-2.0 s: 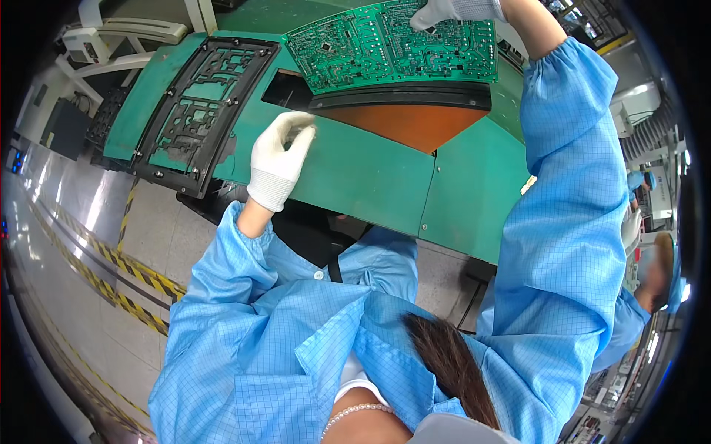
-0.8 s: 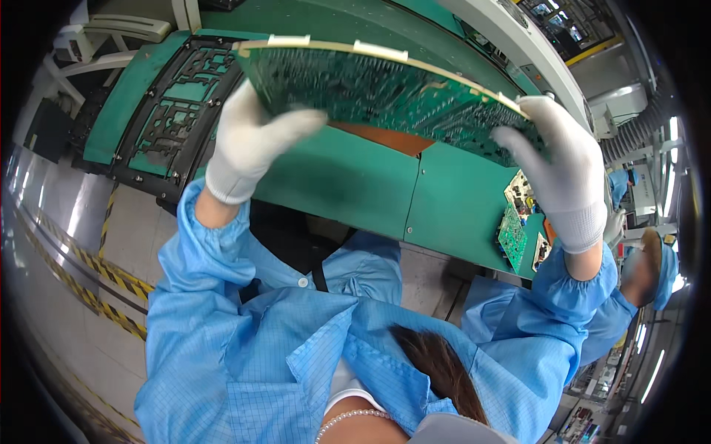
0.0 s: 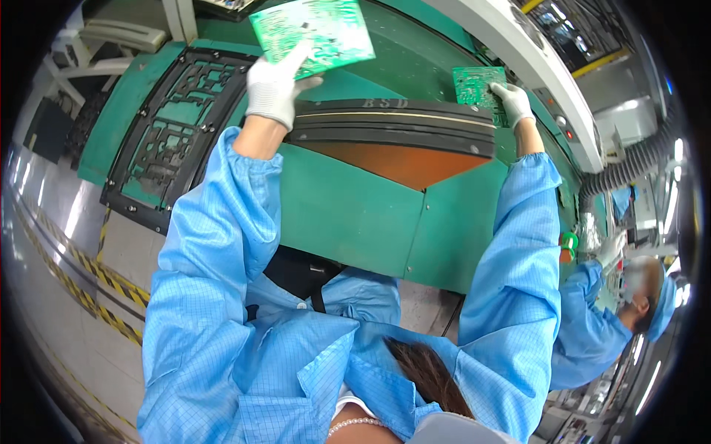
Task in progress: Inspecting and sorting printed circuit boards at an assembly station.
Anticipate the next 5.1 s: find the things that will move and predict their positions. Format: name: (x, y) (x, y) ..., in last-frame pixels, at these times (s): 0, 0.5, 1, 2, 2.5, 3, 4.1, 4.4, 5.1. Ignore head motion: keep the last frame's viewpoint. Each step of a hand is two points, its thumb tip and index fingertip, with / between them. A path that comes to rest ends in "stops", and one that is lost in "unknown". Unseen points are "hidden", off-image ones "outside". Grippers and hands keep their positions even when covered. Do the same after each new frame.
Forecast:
green printed circuit board: (313, 34) (335, 49) (372, 43) (418, 49) stops
green printed circuit board: (479, 92) (456, 93) stops
left hand: (302, 47)/(298, 42) (314, 44)/(315, 47) (296, 34)/(298, 50) (352, 95)/(341, 95) unknown
right hand: (490, 83)/(491, 88) (444, 44)/(435, 38) (415, 44)/(403, 50) (442, 98)/(428, 74) (419, 101)/(414, 75) (419, 102)/(416, 74) (422, 101)/(419, 76) (420, 99)/(419, 74) (443, 95)/(442, 97)

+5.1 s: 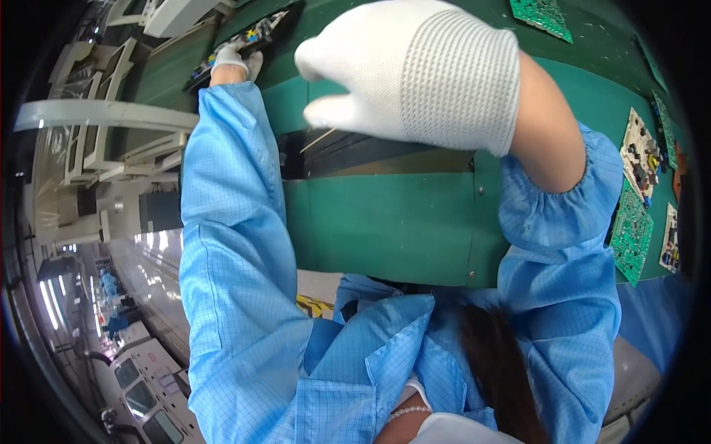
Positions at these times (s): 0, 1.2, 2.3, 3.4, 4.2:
black circuit board carrier tray: (247, 43) (228, 193) (236, 192) (224, 214) (224, 214)
green printed circuit board: (211, 63) (226, 226) (230, 228) (211, 266) (211, 266)
green printed circuit board: (262, 29) (217, 157) (226, 154) (213, 181) (213, 181)
left hand: (241, 45)/(246, 48) (195, 222)/(194, 221) (189, 221)/(188, 221) (249, 272)/(223, 265) (197, 260)/(190, 256)
right hand: (322, 99)/(358, 76) (315, 101)/(337, 64) (323, 88)/(330, 50) (347, 102)/(348, 72) (326, 82)/(329, 55)

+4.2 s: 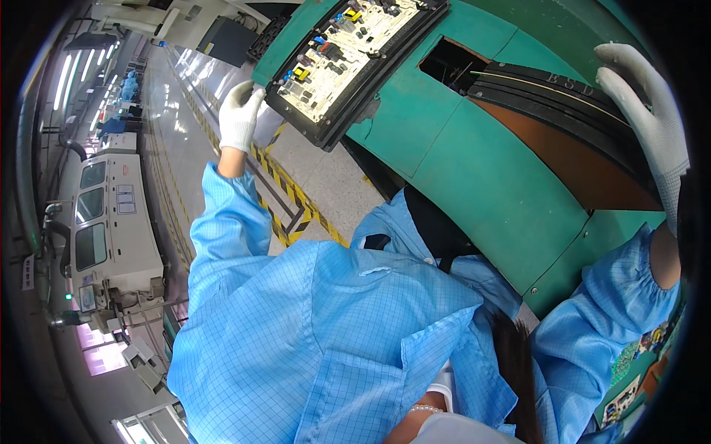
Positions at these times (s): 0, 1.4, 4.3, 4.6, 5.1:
left hand: (260, 87)/(253, 80) (366, 60)/(355, 42) outside outside outside

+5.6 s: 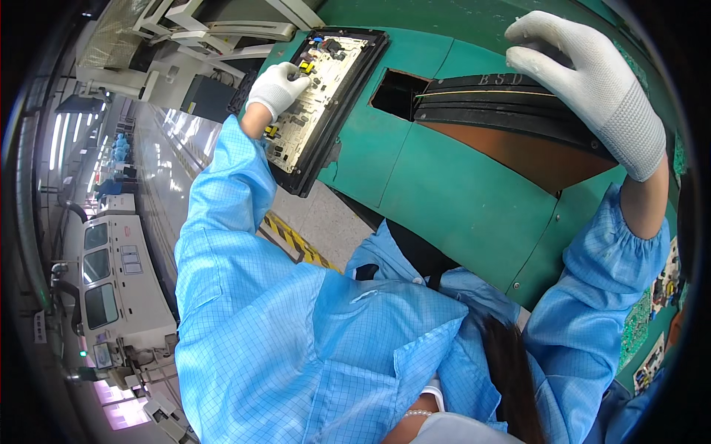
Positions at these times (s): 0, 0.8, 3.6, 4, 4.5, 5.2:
green printed circuit board: (294, 131) (282, 106) (434, 197) (140, 78) (407, 32) (439, 62)
green printed circuit board: (331, 62) (274, 15) (513, 153) (352, 81) (573, 53) (557, 50)
left hand: (309, 80)/(295, 73) (260, 52)/(257, 42) (417, 168)/(443, 144) (216, 52)/(206, 14) (418, 147)/(420, 126) (425, 180)/(428, 160)

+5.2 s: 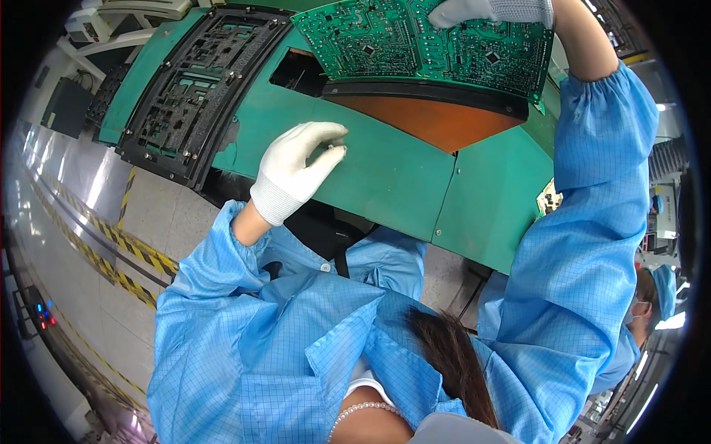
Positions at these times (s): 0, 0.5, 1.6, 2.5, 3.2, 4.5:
green printed circuit board: (361, 42) (302, 147) outside (377, 18) (421, 9) (451, 15)
green printed circuit board: (487, 47) (397, 155) (556, 135) hidden (496, 53) hidden
left hand: (336, 153)/(338, 133) (366, 229)/(365, 209) (304, 1)/outside outside (338, 4)/(350, 24) (400, 55)/(388, 59)
right hand: (436, 25)/(440, 7) (461, 176)/(464, 154) (571, 111)/(565, 119) (486, 31)/(470, 34) (451, 20)/(438, 26) (463, 55)/(457, 40)

